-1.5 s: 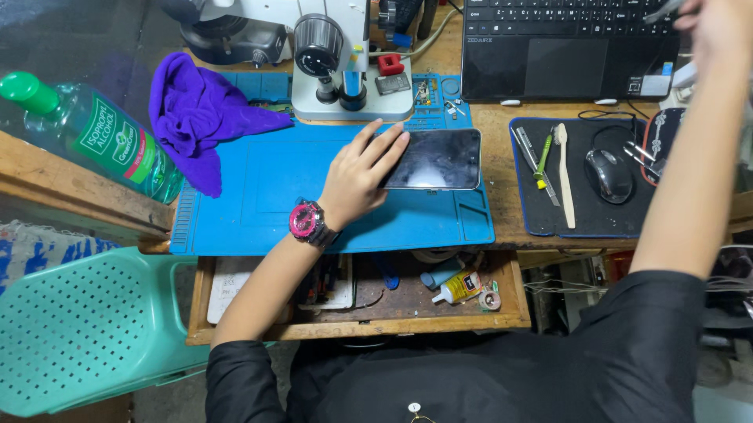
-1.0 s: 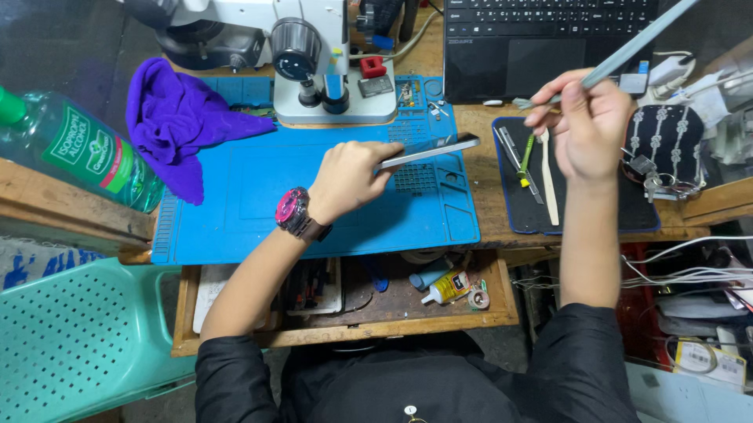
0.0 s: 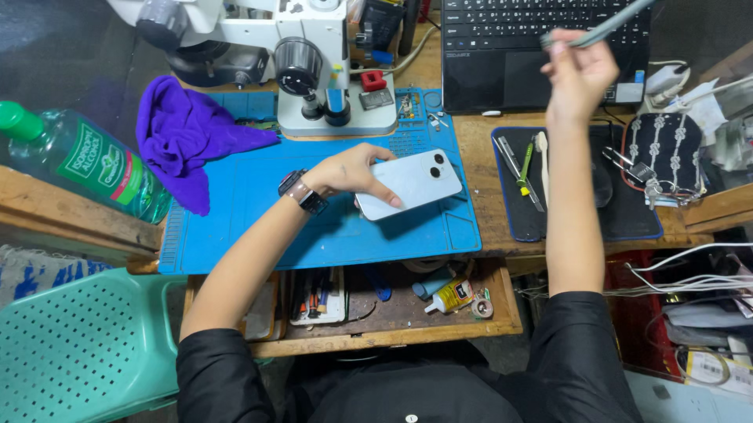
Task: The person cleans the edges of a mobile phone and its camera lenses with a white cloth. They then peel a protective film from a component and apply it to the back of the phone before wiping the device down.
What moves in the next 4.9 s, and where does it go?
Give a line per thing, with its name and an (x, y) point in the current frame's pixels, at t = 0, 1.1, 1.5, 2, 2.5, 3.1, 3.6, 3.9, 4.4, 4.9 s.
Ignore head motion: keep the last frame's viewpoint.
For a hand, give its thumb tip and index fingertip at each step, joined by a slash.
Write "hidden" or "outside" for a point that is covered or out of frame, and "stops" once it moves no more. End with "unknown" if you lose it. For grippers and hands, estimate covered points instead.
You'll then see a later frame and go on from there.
white smartphone with cracked screen: (408, 184) (402, 183) (400, 186) (401, 166) (438, 149) (466, 128) (471, 128) (473, 127) (476, 120) (473, 116)
gray strap with ejector pin: (602, 28) (655, 31) (650, 29) (608, 38) (596, 55) (608, 59) (602, 59) (598, 55) (593, 56) (581, 59)
left hand: (394, 205)/(400, 175) (395, 210)/(398, 152) (386, 209)/(402, 179) (383, 179)/(380, 166) (421, 160)/(411, 150) (450, 141)/(437, 130) (456, 137)/(450, 122) (459, 134)/(453, 121) (475, 126)/(459, 124) (475, 122)/(466, 116)
right hand: (558, 42)/(562, 34) (599, 58)/(611, 54) (594, 61)/(606, 54) (552, 71)/(563, 58) (512, 103)/(526, 93) (519, 101)/(528, 93) (522, 101)/(526, 98) stops

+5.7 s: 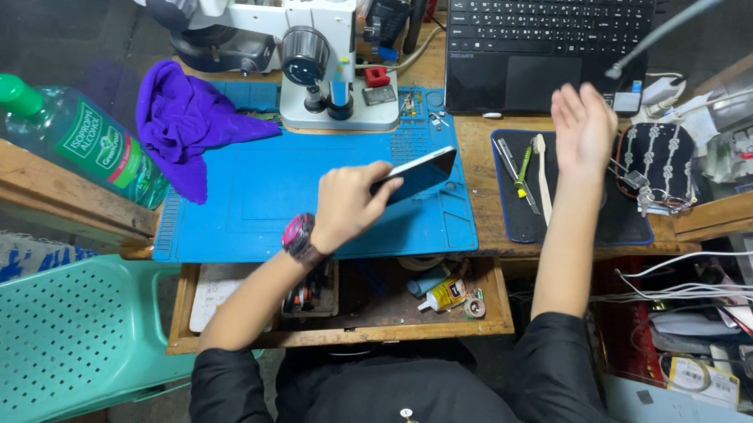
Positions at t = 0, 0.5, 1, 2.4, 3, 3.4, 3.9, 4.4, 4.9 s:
white smartphone with cracked screen: (409, 176) (425, 196) (415, 197) (410, 194) (418, 193) (528, 144) (536, 146) (501, 156) (422, 163)
small SIM card tray: hidden hidden hidden (371, 161) (371, 158) (419, 146) (372, 147) (324, 149) hidden
left hand: (399, 181)/(392, 174) (394, 196)/(400, 191) (373, 165)/(371, 174) (367, 156)/(365, 162) (363, 156)/(360, 158) (415, 148)/(407, 153) (459, 153)/(449, 142) (312, 147)/(304, 149) (323, 156)/(304, 124)
right hand: (588, 88)/(584, 85) (436, 173)/(429, 161) (412, 168)/(402, 161) (411, 164)/(403, 157) (421, 160)/(413, 155) (562, 131)/(556, 117) (573, 134)/(570, 123) (528, 132)/(524, 118) (428, 144)/(432, 123)

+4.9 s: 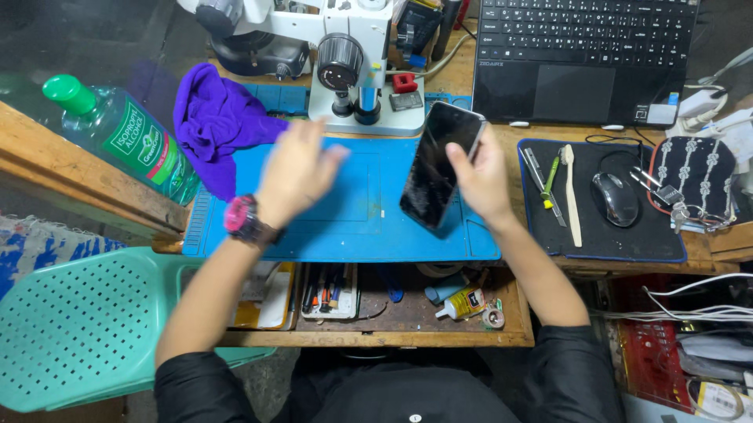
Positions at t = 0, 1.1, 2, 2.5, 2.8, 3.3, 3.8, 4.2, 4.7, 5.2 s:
white smartphone with cracked screen: (441, 165) (418, 195) (405, 180) stops
blue plastic film with red tab: hidden hidden hidden hidden (743, 181) hidden hidden hidden (751, 152) (745, 163)
left hand: (340, 154)/(323, 121) (407, 200)/(417, 187) (384, 183)/(388, 165) stops
right hand: (448, 145)/(454, 124) (743, 149)/(748, 136) outside outside outside outside outside outside outside outside

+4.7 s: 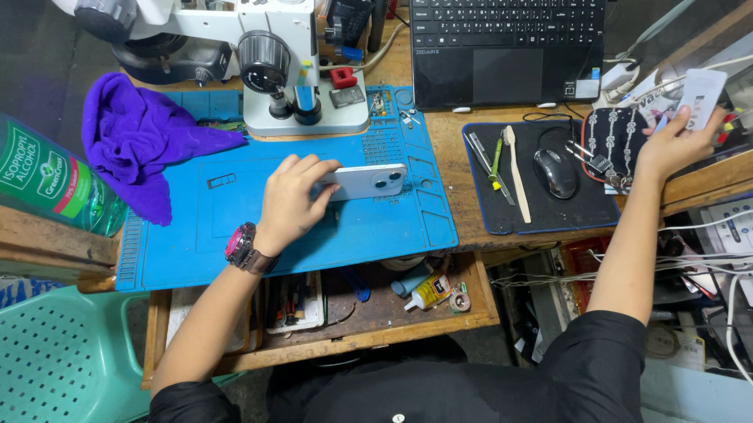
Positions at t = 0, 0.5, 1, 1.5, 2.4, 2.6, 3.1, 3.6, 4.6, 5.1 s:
white smartphone with cracked screen: (355, 181) (356, 180) (344, 187) (336, 188) (336, 188) (336, 188) (336, 188) (336, 188) (351, 192) (343, 199)
thin white plastic card: (700, 99) (701, 99) (649, 84) (532, 136) (533, 147) (523, 163) (539, 148) (748, 123) (467, 153) (398, 187)
blue plastic film with red tab: (661, 122) (658, 132) (590, 123) (478, 166) (432, 187) (426, 176) (438, 191) (661, 122) hidden hidden
left hand: (336, 187)/(337, 167) (335, 185)/(336, 165) (330, 173)/(322, 171) (452, 190)/(443, 167) (447, 175)/(442, 175) (442, 161)/(437, 161) (456, 183)/(445, 183) (413, 210)/(409, 163) (329, 216)/(341, 169) (330, 216)/(341, 173)
right hand: (686, 107)/(707, 97) (689, 110)/(710, 96) (623, 103)/(633, 89) (509, 154)/(509, 138) (527, 168)/(526, 137) (534, 186)/(513, 151) (508, 190)/(529, 148) (689, 128)/outside (449, 162)/(470, 157) (383, 189)/(382, 173)

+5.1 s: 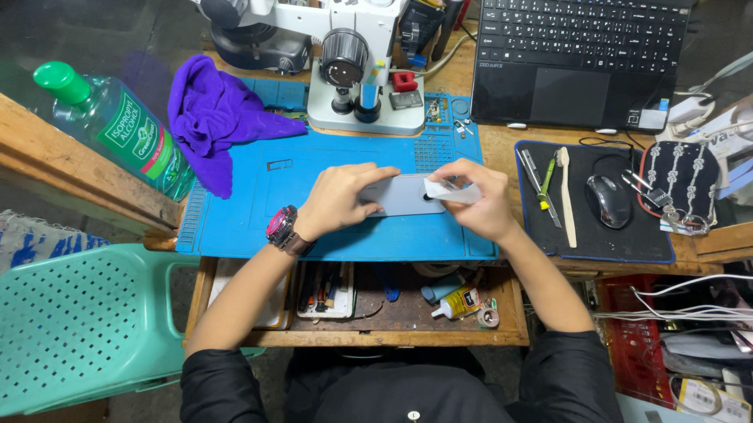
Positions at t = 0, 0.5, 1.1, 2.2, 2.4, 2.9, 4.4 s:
thin white plastic card: (452, 192) (422, 213) (418, 210) (423, 201) (422, 199) (427, 207) (420, 202)
right hand: (437, 192)/(440, 175) (430, 202)/(427, 193) (429, 197)/(427, 190) stops

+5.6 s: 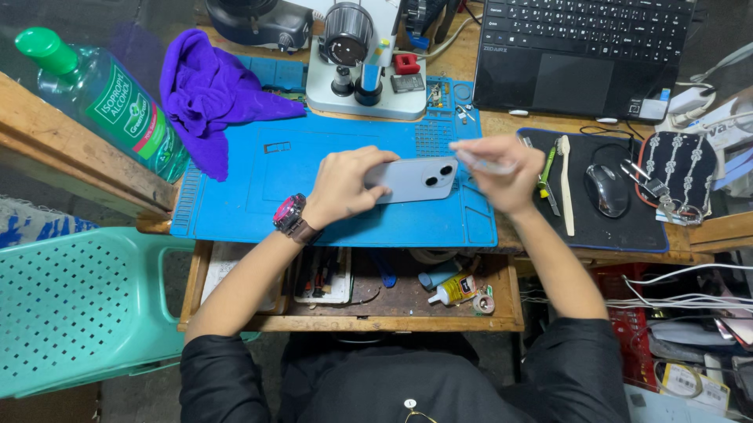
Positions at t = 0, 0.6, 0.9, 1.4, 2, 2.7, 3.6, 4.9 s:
white smartphone with cracked screen: (406, 180) (412, 166) (411, 182) (414, 171) (412, 169) (414, 168) (414, 167) (421, 166)
thin white plastic card: (485, 162) (493, 164) (490, 187) (491, 185) (471, 176) (470, 176) (475, 172) (463, 174)
left hand: (386, 192)/(395, 159) (401, 185)/(390, 165) (416, 191)/(420, 165) (425, 163)/(431, 120) (419, 155)/(415, 113) (425, 156)/(418, 113) (427, 156)/(423, 111) (434, 156)/(432, 113)
right hand: (460, 151)/(464, 147) (465, 165)/(493, 145) (463, 176)/(489, 169) (464, 172)/(493, 173) (449, 165)/(474, 175) (448, 161)/(468, 175) stops

